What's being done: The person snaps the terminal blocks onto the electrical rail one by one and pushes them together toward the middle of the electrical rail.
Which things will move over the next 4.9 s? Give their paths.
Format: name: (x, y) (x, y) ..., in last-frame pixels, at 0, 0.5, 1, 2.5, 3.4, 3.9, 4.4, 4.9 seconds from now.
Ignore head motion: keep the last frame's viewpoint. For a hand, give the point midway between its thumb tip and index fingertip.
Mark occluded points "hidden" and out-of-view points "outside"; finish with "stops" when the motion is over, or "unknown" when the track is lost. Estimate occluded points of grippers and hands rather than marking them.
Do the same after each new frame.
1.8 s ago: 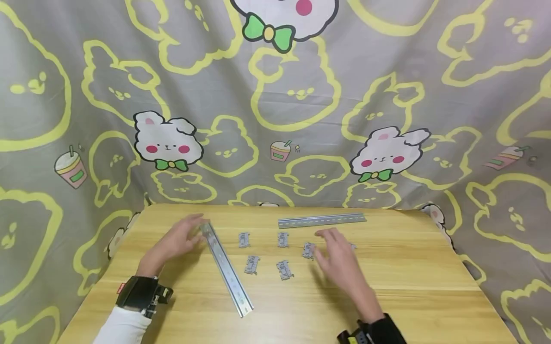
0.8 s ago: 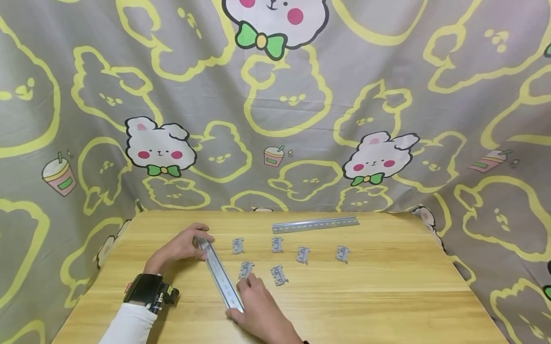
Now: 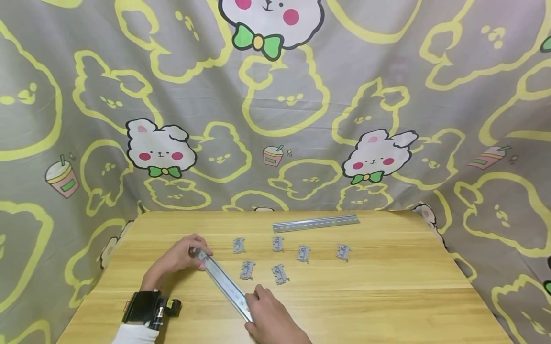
silver metal DIN rail: (226, 286) (241, 294) (258, 300) (284, 292) stops
gray terminal block: (280, 274) (280, 274) (280, 274) (280, 274) (277, 273) (286, 270) (328, 281) (340, 286)
left hand: (207, 263) (210, 280) (216, 292) (238, 297) stops
right hand: (244, 315) (266, 319) (289, 312) (318, 294) (277, 276) (286, 270) (327, 282) (340, 289)

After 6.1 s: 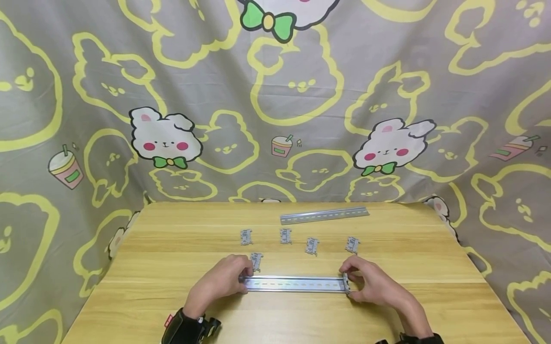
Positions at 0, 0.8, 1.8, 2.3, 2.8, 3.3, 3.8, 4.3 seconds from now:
gray terminal block: (346, 283) (318, 282) (286, 282) (275, 282) stops
right hand: (345, 288) (316, 287) (285, 286) (273, 285) (271, 285) (272, 285) (279, 268) (308, 248)

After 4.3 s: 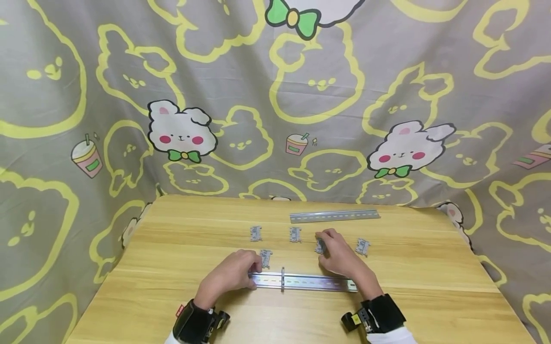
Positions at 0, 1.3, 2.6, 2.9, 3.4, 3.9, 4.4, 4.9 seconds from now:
gray terminal block: (321, 247) (340, 266) (360, 282) (359, 281) (345, 280) (333, 279) (317, 279) (298, 278)
right hand: (319, 247) (339, 267) (360, 285) (360, 285) (347, 284) (333, 284) (317, 283) (298, 280)

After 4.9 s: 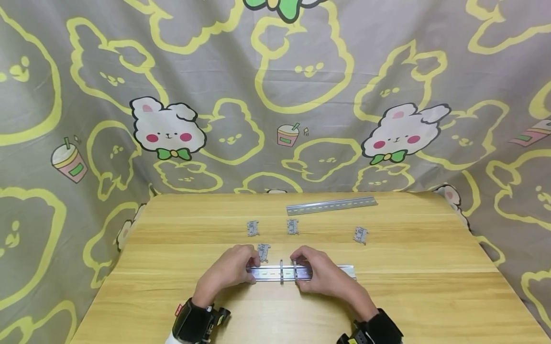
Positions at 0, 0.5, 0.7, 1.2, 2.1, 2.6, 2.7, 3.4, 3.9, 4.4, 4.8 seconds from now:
gray terminal block: (263, 252) (263, 252) (263, 252) (263, 252) (262, 253) (261, 253) (263, 248) (323, 243) (345, 264) (354, 269) (355, 271)
right hand: (295, 274) (289, 275) (287, 274) (287, 274) (261, 257) (262, 258) (263, 252) (322, 244) (345, 266) (354, 271) (356, 275)

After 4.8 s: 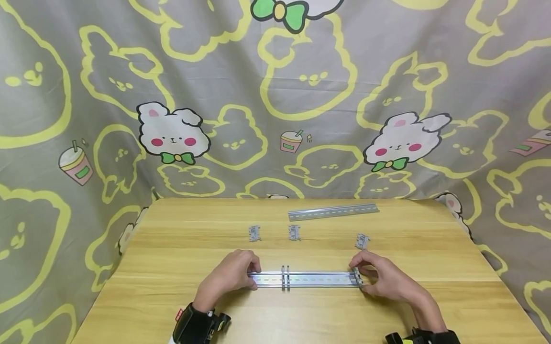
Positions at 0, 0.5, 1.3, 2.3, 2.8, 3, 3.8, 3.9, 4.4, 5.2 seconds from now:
silver metal DIN rail: (302, 279) (302, 279) (303, 278) (303, 279) (303, 279) (303, 279) (302, 279) (302, 280) (302, 279) (301, 264)
gray terminal block: (283, 277) (283, 277) (283, 277) (283, 277) (283, 277) (283, 278) (287, 277) (288, 277) (294, 277) (295, 261)
gray terminal block: (288, 277) (288, 277) (288, 277) (288, 277) (288, 277) (286, 278) (289, 277) (291, 277) (296, 277) (298, 261)
gray terminal block: (357, 277) (349, 278) (316, 277) (290, 277) (288, 277) (288, 278) (292, 277) (293, 277) (299, 277) (301, 261)
left hand: (258, 286) (258, 285) (258, 285) (258, 284) (258, 285) (258, 285) (258, 285) (258, 285) (259, 284) (261, 268)
right hand: (358, 281) (349, 283) (315, 281) (289, 280) (284, 280) (282, 280) (283, 284) (285, 284) (292, 283) (294, 268)

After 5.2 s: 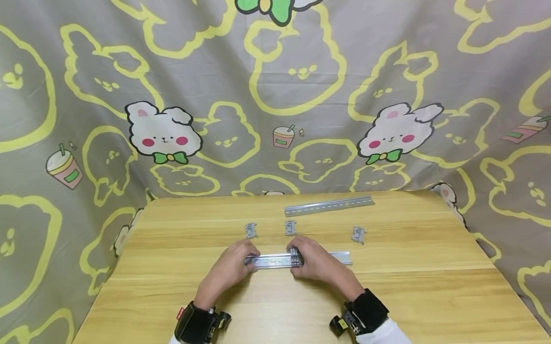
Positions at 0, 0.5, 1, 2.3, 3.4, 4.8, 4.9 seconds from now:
silver metal DIN rail: (329, 205) (329, 205) (329, 205) (329, 205) (324, 203) (297, 295) (297, 298)
left hand: (258, 265) (257, 263) (257, 263) (284, 206) (295, 211) (258, 300) (258, 302)
right hand: (290, 264) (289, 261) (288, 260) (356, 204) (357, 203) (338, 295) (339, 296)

